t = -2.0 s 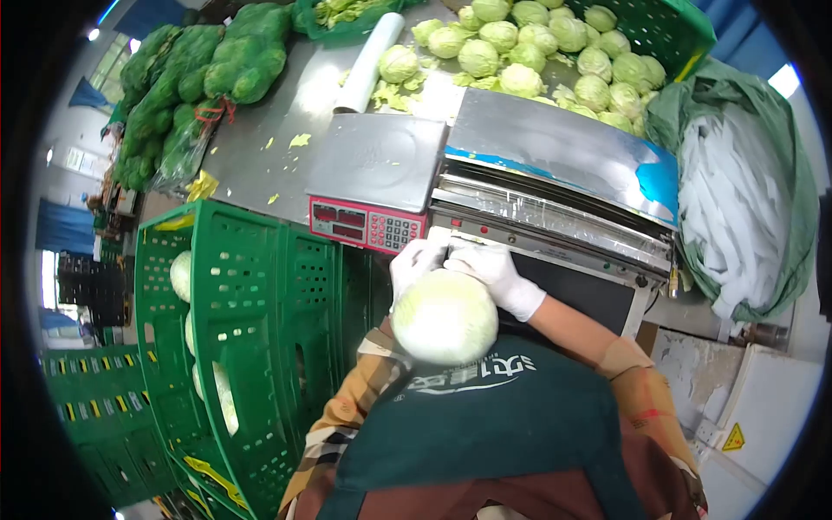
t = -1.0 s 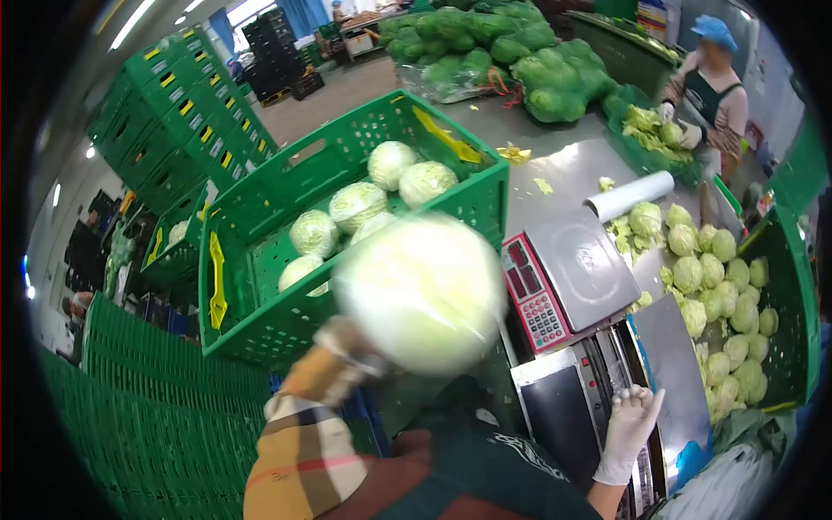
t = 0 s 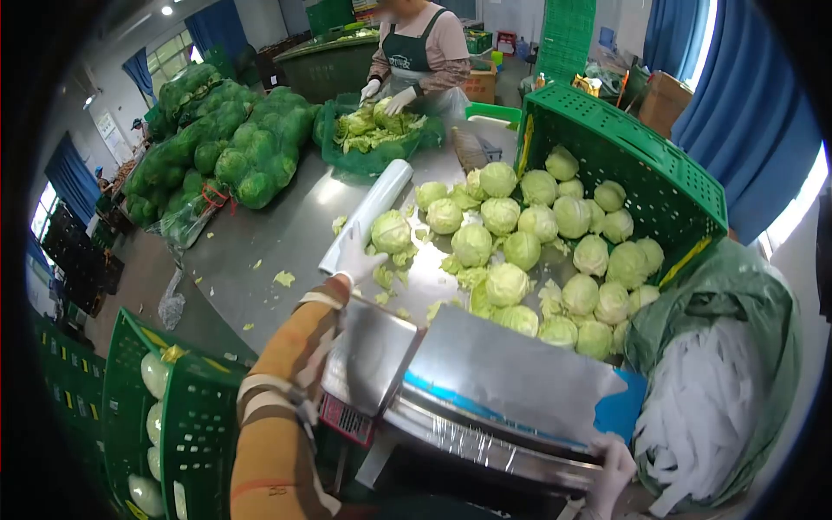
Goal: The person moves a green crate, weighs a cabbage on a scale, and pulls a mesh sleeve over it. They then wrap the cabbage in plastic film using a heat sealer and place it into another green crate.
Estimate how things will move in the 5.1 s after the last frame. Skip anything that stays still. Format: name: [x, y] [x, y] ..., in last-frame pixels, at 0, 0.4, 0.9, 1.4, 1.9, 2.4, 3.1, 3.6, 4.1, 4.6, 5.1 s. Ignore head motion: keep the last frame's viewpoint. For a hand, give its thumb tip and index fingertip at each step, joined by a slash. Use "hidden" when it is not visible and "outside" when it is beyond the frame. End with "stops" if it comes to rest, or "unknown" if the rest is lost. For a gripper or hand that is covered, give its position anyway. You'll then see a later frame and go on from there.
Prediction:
pale green cabbage: [390, 233] [396, 230] [341, 339] [329, 340] stops
white foam mesh sleeve: hidden hidden hidden hidden hidden [732, 376] outside outside [394, 465] [349, 397] [309, 358]
left hand: [384, 258]/[354, 221] [406, 244]/[390, 214] [360, 353]/[339, 322] [328, 386]/[299, 349] [380, 466]/[361, 444] [377, 470]/[370, 450] [472, 485]/[494, 458] [401, 495]/[399, 459] [327, 458]/[354, 460] [320, 415]/[323, 419] [286, 339]/[313, 331]
right hand: [611, 443]/[599, 446] [633, 431]/[621, 435] [695, 419]/[696, 418] [744, 391]/[749, 382] [689, 412]/[691, 407] [733, 404]/[734, 396] [464, 493]/[481, 481] [415, 492]/[411, 485] [404, 462]/[386, 447] [379, 338]/[375, 344] [290, 325]/[289, 319]

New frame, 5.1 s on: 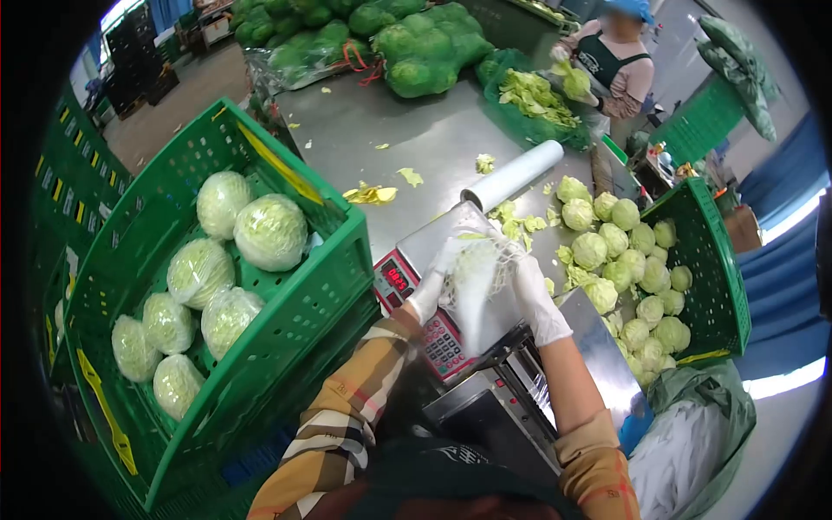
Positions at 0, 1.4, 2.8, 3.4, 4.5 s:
pale green cabbage: [477, 265] [619, 372] [568, 381] [569, 367] [615, 401]
white foam mesh sleeve: [476, 277] [613, 381] [584, 389] [587, 397] [613, 396]
left hand: [451, 245]/[468, 249] [617, 406]/[628, 390] [584, 383]/[590, 367] [565, 407]/[587, 377] [600, 375]/[595, 363]
right hand: [507, 241]/[490, 232] [644, 420]/[640, 394] [623, 441]/[617, 435] [628, 440]/[630, 438] [628, 436]/[633, 426]

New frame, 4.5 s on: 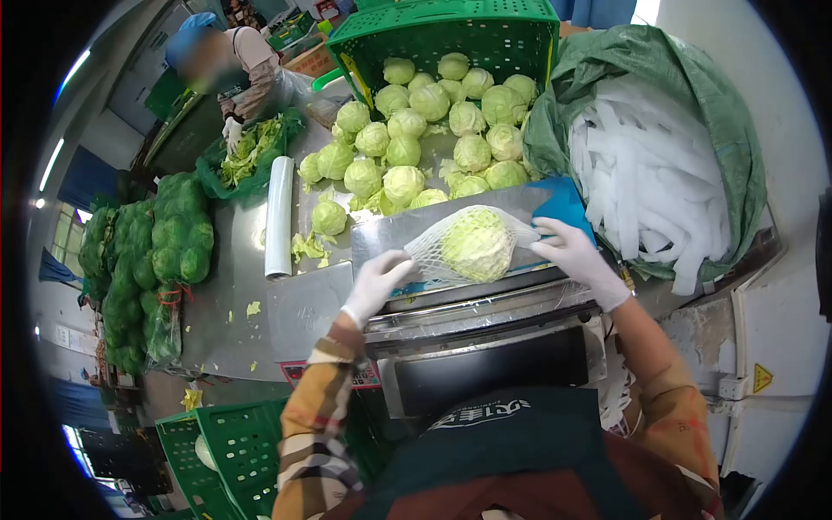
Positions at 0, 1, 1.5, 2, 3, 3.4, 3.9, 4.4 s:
pale green cabbage: [477, 244] [456, 253] [467, 239] [491, 366] [457, 396] [434, 404] [430, 457] [475, 477]
white foam mesh sleeve: [468, 246] [449, 257] [465, 240] [489, 368] [463, 395] [441, 402] [436, 456] [480, 478]
clear plastic film sheet: hidden [481, 329] [470, 251] [486, 350] [476, 392] [452, 397] [436, 459] [477, 485]
left hand: [411, 266]/[410, 257] [347, 367]/[368, 352] [460, 279]/[437, 202] [467, 344]/[481, 368] [367, 401]/[371, 407] [380, 378]/[382, 382] [429, 404]/[438, 407] [501, 389]/[518, 401]
right hand: [534, 247]/[536, 226] [640, 306]/[624, 305] [498, 271]/[488, 197] [515, 348]/[512, 374] [550, 347]/[551, 349] [482, 355]/[487, 353] [423, 428]/[431, 424] [392, 503]/[388, 481]

